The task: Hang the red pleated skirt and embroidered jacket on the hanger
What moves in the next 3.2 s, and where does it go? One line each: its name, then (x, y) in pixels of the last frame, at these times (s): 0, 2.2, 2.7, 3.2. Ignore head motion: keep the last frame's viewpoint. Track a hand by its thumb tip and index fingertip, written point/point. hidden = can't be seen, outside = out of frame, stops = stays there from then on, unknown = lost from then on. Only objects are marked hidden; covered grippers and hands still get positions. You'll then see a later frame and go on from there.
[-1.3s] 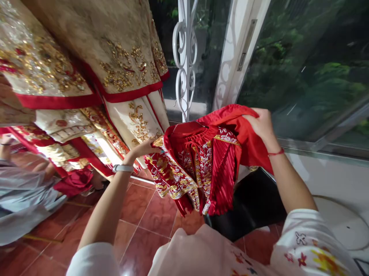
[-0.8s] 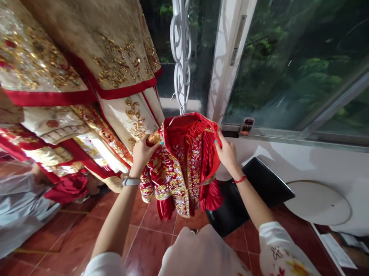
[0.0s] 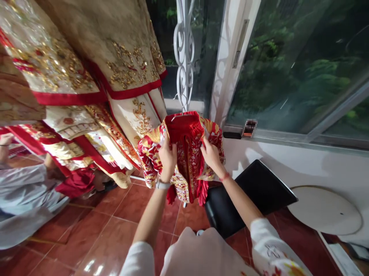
red embroidered jacket: (180, 156) (183, 148) (183, 150) (184, 151)
left hand: (173, 147)/(165, 133) (187, 197)/(186, 195) (187, 207)/(187, 203) (190, 212)/(189, 203)

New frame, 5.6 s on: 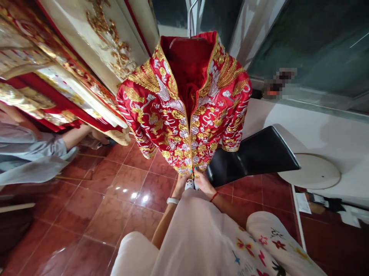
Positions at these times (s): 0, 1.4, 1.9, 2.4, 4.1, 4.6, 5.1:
left hand: (192, 172)/(190, 167) (190, 174)/(191, 169) (190, 173)/(190, 169) (191, 169)/(178, 159) (192, 140)/(183, 128) (192, 132)/(185, 120) (118, 77)/(126, 94)

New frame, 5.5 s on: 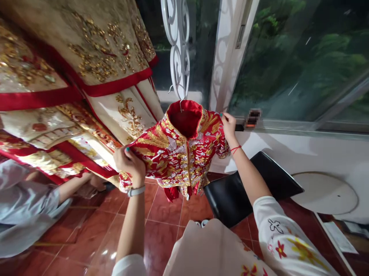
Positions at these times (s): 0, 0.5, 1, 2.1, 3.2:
red embroidered jacket: (183, 150) (183, 144) (183, 144) (195, 149) (191, 147)
left hand: (124, 144)/(131, 147) (169, 168)/(165, 162) (162, 166)/(160, 167) (182, 141)/(179, 141) (149, 147)/(150, 154)
right hand: (220, 111)/(217, 114) (202, 155)/(199, 148) (208, 153)/(210, 150) unknown

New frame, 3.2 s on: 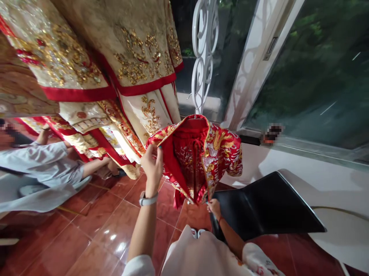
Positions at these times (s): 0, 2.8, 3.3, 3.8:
red embroidered jacket: (199, 156) (304, 225) stops
red pleated skirt: (190, 165) (207, 166) (194, 170) (193, 170)
left hand: (161, 147)/(160, 153) (191, 159)/(188, 159) (192, 162)/(188, 164) (194, 166)/(189, 168)
right hand: (203, 195)/(208, 202) (188, 187)/(187, 176) (227, 163)/(226, 159) (197, 173)/(198, 179)

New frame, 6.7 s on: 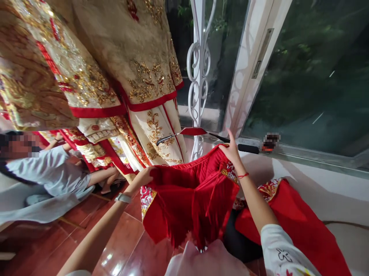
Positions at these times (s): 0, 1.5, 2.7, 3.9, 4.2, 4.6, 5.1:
red pleated skirt: (187, 198) (199, 180) (196, 178) (191, 171) (192, 172) stops
left hand: (150, 178)/(158, 170) (169, 146)/(173, 141) (172, 150)/(171, 141) (195, 199)/(195, 192) (194, 201)/(195, 204) (193, 201)/(194, 200) (195, 202)/(196, 200)
right hand: (220, 146)/(223, 131) (244, 147)/(242, 146) (224, 150)/(220, 137) (193, 195)/(191, 193) (197, 197)/(194, 191) (195, 196)/(192, 195) (198, 185)/(197, 189)

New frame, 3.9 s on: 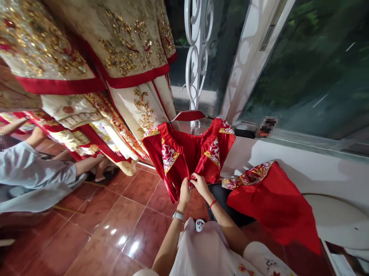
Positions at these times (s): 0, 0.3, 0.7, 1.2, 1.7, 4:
red pleated skirt: (187, 157) (189, 158) (189, 160) (189, 161) (189, 160) (194, 166)
left hand: (192, 183)/(192, 177) (191, 186)/(192, 188) (191, 186)/(192, 185) (193, 187)/(194, 185) (191, 183)/(194, 183) (176, 124)/(172, 125)
right hand: (191, 180)/(188, 179) (194, 182)/(192, 177) (193, 181)/(190, 181) (196, 171)/(195, 176) (195, 174)/(188, 175) (190, 147)/(192, 153)

